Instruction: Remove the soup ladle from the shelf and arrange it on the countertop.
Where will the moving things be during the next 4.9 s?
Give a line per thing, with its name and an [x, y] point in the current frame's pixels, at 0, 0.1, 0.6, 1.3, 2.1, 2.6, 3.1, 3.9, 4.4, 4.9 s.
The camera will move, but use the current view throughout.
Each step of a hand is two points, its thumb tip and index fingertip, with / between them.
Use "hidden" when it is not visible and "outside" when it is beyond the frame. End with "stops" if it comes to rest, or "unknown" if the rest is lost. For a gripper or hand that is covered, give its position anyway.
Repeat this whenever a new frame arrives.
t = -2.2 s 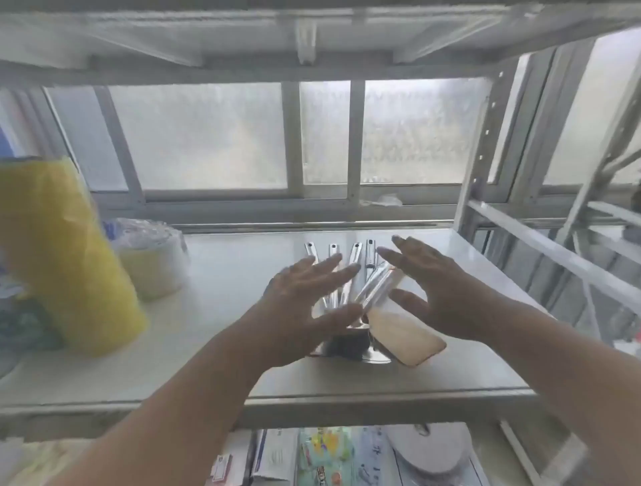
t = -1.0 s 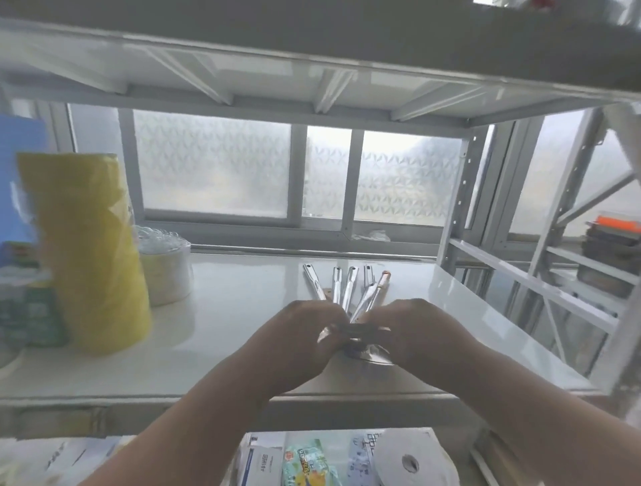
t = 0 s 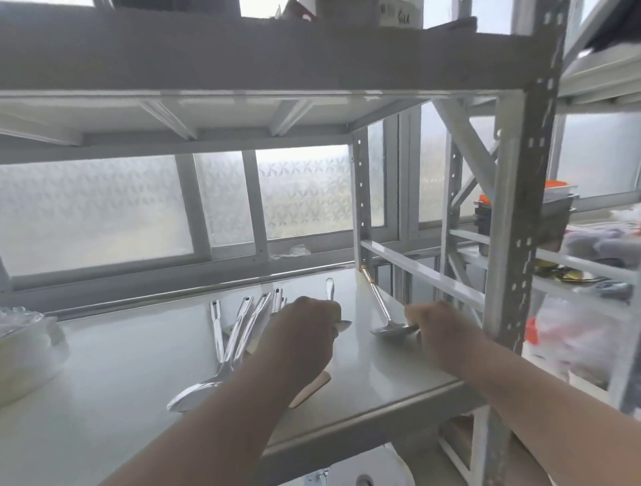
small all-steel ladle: [330, 299] [342, 299] [352, 299] [357, 300] [363, 319] stops
solid steel spatula: [247, 332] [247, 332] [247, 332] [247, 332] [236, 338] [195, 342] [121, 357] [180, 294] [208, 316] [234, 337]
solid steel spatula: [218, 339] [218, 339] [218, 339] [218, 339] [214, 340] [166, 347] [123, 353] [116, 353] [169, 341] [218, 329]
solid steel spatula: [233, 339] [233, 339] [233, 339] [233, 339] [233, 339] [186, 346] [79, 369] [116, 358] [152, 346] [152, 346]
left hand: [336, 318]/[328, 330] [346, 318]/[337, 330] [368, 327]/[358, 335] [377, 333]/[379, 334] [211, 403]/[181, 414] unknown
right hand: [434, 326]/[420, 334] [426, 339]/[407, 322] [408, 320]/[421, 333] [411, 332]/[406, 329] [257, 369]/[255, 363] [204, 366]/[199, 366] [81, 428]/[93, 410] [190, 311]/[180, 308] unknown

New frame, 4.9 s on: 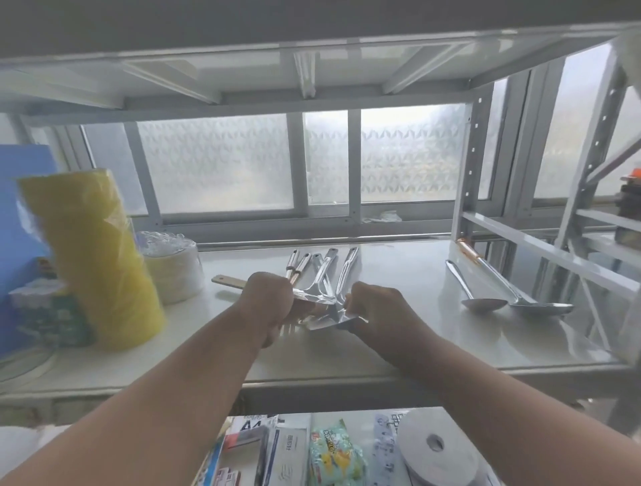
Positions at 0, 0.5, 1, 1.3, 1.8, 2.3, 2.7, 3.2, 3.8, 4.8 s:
solid steel spatula: [342, 284] [325, 266] [421, 290] [426, 290] [425, 280] [428, 285] stops
solid steel spatula: [319, 277] [279, 260] [344, 272] [355, 281] [368, 279] [379, 283] stops
solid steel spatula: [327, 284] [327, 284] [327, 284] [327, 284] [327, 284] [327, 284] [284, 276] [284, 283] [284, 283] [276, 286]
wooden spatula: [237, 284] [237, 284] [237, 284] [237, 284] [237, 284] [237, 284] [237, 284] [237, 284] [237, 284] [249, 294]
left hand: [285, 287]/[291, 287] [246, 301]/[265, 281] [312, 296]/[332, 277] [359, 308]/[362, 306] [367, 321]/[393, 316] [316, 283]/[319, 266] [264, 300]/[271, 298] [259, 303]/[265, 299] [272, 326]/[270, 300] [256, 323]/[263, 296]
right hand: [335, 320]/[357, 315] [336, 298]/[314, 297] [449, 328]/[430, 331] [440, 359]/[422, 330] [441, 326]/[423, 316] [427, 325]/[410, 305] [287, 337]/[277, 326] [344, 333]/[339, 336] [329, 335]/[330, 338] [290, 307]/[271, 292]

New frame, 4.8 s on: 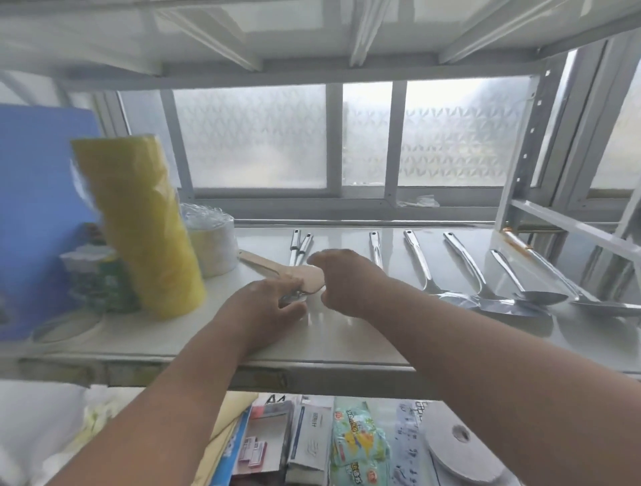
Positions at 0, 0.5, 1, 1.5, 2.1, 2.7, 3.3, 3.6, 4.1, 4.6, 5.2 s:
wooden spatula: [291, 272] [311, 251] [325, 267] [326, 272] stops
slotted steel turner: [299, 259] [287, 262] [280, 262] [282, 264] [286, 269] [293, 267] [292, 268] [295, 265] [290, 266] [280, 270] [292, 269]
slotted steel turner: [292, 257] [280, 260] [273, 262] [273, 263] [260, 250] [246, 266] [262, 266] [261, 263] [249, 265] [243, 269] [256, 264]
left hand: [299, 302]/[303, 275] [288, 292]/[287, 285] [286, 296]/[280, 301] [289, 297]/[287, 295] [234, 259]/[249, 255] [222, 298]/[239, 293] [244, 309]/[259, 290] [248, 301]/[260, 294] [246, 295]/[255, 285] [245, 311]/[251, 295] [443, 340]/[444, 278]
right hand: [333, 288]/[313, 272] [338, 264]/[319, 258] [341, 285]/[332, 277] [293, 302]/[301, 297] [288, 312]/[273, 300] [292, 306]/[289, 305] [291, 309]/[289, 306] [285, 313]/[289, 305] [283, 308]/[284, 309] [276, 317]/[270, 299] [498, 315]/[487, 264]

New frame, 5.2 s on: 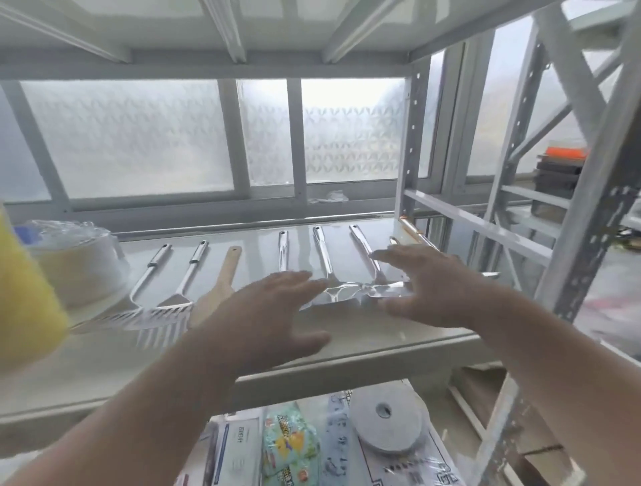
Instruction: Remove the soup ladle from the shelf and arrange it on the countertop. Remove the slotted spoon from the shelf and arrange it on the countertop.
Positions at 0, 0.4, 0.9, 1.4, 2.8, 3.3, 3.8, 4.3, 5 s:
steel ladle with orange-brown handle: [426, 241] [426, 241] [426, 241] [439, 257] [328, 247] [369, 233] [415, 218] [405, 232] [402, 243]
small all-steel ladle: [395, 243] [388, 257] [368, 252] [373, 255] [373, 255] [373, 255] [373, 255] [373, 255] [371, 231]
solid steel spatula: [374, 263] [363, 264] [356, 263] [355, 254] [355, 254] [355, 254] [355, 254] [355, 254] [345, 243]
solid steel spatula: [327, 266] [320, 265] [318, 267] [314, 264] stops
solid steel spatula: [282, 261] [271, 274] [265, 276] stops
left hand: [330, 334]/[332, 273] [295, 305]/[322, 297] [324, 307]/[332, 290] [410, 306]/[402, 283] [230, 242]/[232, 249] unknown
right hand: [378, 302]/[372, 253] [389, 300]/[351, 292] [364, 302]/[358, 276] [465, 286]/[440, 277] [435, 267]/[417, 262] [414, 258]/[400, 249] [401, 236]/[406, 247] [407, 248]/[413, 256] [408, 266]/[406, 252]

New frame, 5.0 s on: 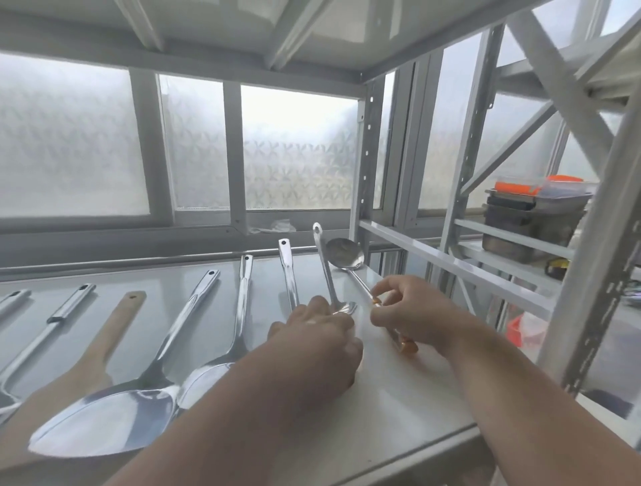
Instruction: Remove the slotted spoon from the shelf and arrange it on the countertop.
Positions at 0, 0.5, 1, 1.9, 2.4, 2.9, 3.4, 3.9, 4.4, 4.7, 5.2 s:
steel ladle with orange-brown handle: [366, 288] [373, 283] [376, 286] [385, 287] [371, 277] [365, 273] [359, 268] stops
small all-steel ladle: [327, 276] [310, 274] [307, 275] [314, 278] [288, 274] [380, 230] [312, 252] [301, 236] [334, 264] [342, 275] [337, 297]
solid steel spatula: [291, 289] [290, 288] [291, 289] [293, 288] [271, 280] stops
left hand: [353, 339]/[353, 338] [353, 335]/[345, 341] [352, 335]/[344, 334] [348, 339]/[343, 343] [334, 298]/[349, 297] [339, 266]/[353, 240] [257, 233]/[272, 219] [227, 231]/[246, 223] [323, 297]/[323, 302] [325, 306]/[321, 317] [326, 317]/[312, 326]
right hand: [374, 318]/[370, 298] [388, 303]/[392, 300] [403, 306]/[402, 299] [400, 299]/[407, 300] [398, 282]/[397, 285] [373, 280]/[393, 221] [378, 274]/[394, 239] [371, 273]/[364, 259] [393, 270]/[390, 286] [379, 284]/[368, 272] [358, 314]/[358, 302]

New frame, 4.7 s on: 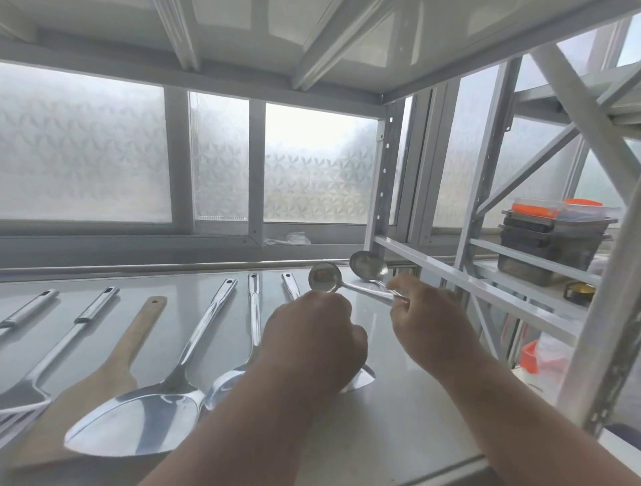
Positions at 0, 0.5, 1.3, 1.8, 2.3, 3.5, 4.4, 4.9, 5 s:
small all-steel ladle: [363, 291] [356, 312] [369, 311] [377, 309] [377, 308] [374, 304] [382, 312] stops
solid steel spatula: [292, 289] [292, 289] [292, 289] [292, 289] [292, 289] [290, 298] [343, 251] [331, 260] [323, 250]
left hand: [346, 320]/[341, 331] [346, 331]/[333, 340] [348, 338]/[334, 345] [351, 341]/[335, 348] [350, 343]/[335, 350] [351, 348]/[333, 357] [254, 232]/[274, 238] [241, 238]/[245, 239] [237, 232]/[243, 234]
right hand: [398, 301]/[387, 288] [376, 330]/[375, 318] [393, 329]/[396, 335] [401, 325]/[398, 325] [403, 323]/[398, 324] [383, 310]/[390, 321] [400, 293]/[423, 231] [417, 275]/[419, 269] [411, 275]/[411, 271]

